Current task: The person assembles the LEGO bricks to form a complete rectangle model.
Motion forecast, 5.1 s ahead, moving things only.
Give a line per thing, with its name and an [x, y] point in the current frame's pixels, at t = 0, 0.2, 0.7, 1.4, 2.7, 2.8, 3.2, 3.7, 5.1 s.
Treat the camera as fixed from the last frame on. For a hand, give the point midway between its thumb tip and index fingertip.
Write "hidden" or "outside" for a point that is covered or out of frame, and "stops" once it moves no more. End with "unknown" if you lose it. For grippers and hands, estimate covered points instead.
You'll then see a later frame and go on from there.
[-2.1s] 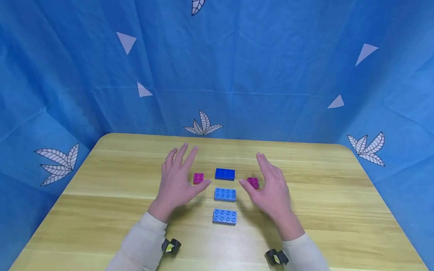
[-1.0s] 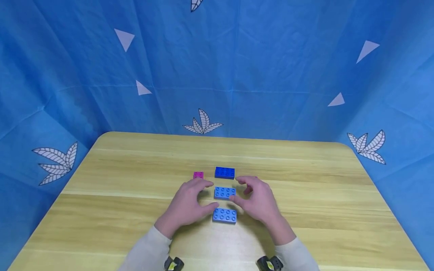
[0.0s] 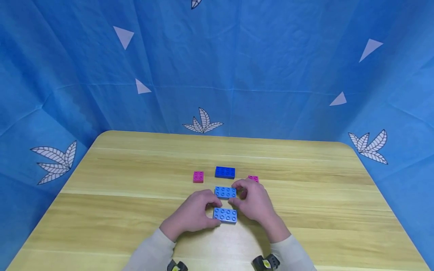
light blue 2x4 brick: [225, 215] [225, 215] [221, 213] [213, 207] [213, 198] stops
light blue 2x4 brick: [226, 193] [226, 193] [228, 193] [232, 194] [236, 199] stops
left hand: [223, 214] [222, 214] [219, 212] [212, 207] [212, 197] stops
right hand: [232, 193] [233, 193] [235, 194] [239, 196] [244, 200] [244, 200] [243, 199] [243, 199] [237, 177]

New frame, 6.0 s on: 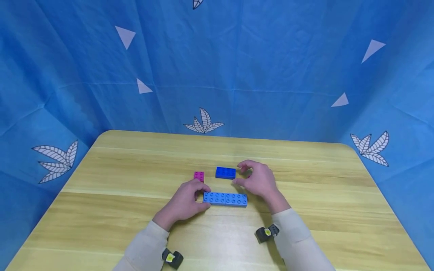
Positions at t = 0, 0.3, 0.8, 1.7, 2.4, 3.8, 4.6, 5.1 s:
dark blue 2x4 brick: [226, 173] [226, 173] [226, 173] [228, 171] [231, 170] [228, 190] [227, 194] [226, 195]
right hand: [236, 174] [235, 174] [234, 173] [236, 172] [239, 172] [237, 192] [235, 197] [235, 198]

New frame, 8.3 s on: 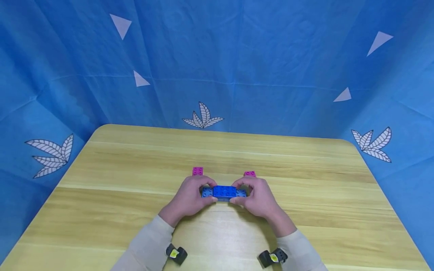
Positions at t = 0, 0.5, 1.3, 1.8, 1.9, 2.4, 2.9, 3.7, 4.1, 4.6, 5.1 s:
pink 2x2 brick: [197, 172] [197, 172] [197, 172] [197, 172] [197, 172] [197, 172] [197, 173] [198, 174] [201, 177] [204, 183] [205, 188]
left hand: [219, 192] [219, 193] [218, 192] [210, 180] [207, 177] [202, 171] [203, 172] [204, 172] [207, 176] [210, 184] [212, 189]

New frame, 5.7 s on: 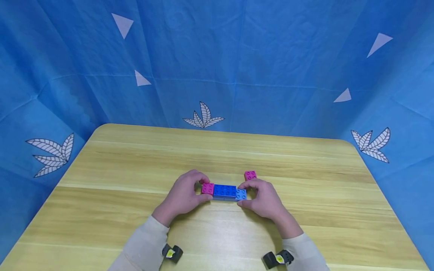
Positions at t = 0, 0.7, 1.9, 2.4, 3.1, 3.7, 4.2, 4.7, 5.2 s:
right hand: [240, 196] [240, 196] [239, 195] [239, 196] [239, 196] [239, 196] [242, 195] [252, 181] [252, 176]

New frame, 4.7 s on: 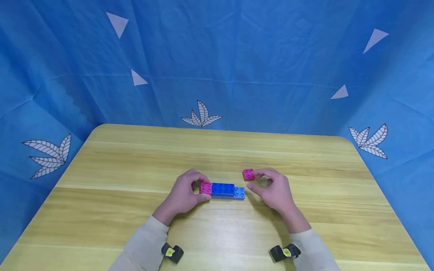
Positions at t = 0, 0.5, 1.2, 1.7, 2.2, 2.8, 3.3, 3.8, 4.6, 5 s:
pink 2x2 brick: [248, 175] [248, 175] [248, 174] [248, 175] [248, 177] [244, 184] [241, 188] stops
right hand: [251, 179] [250, 174] [248, 174] [249, 175] [248, 178] [244, 186] [242, 189] [240, 191] stops

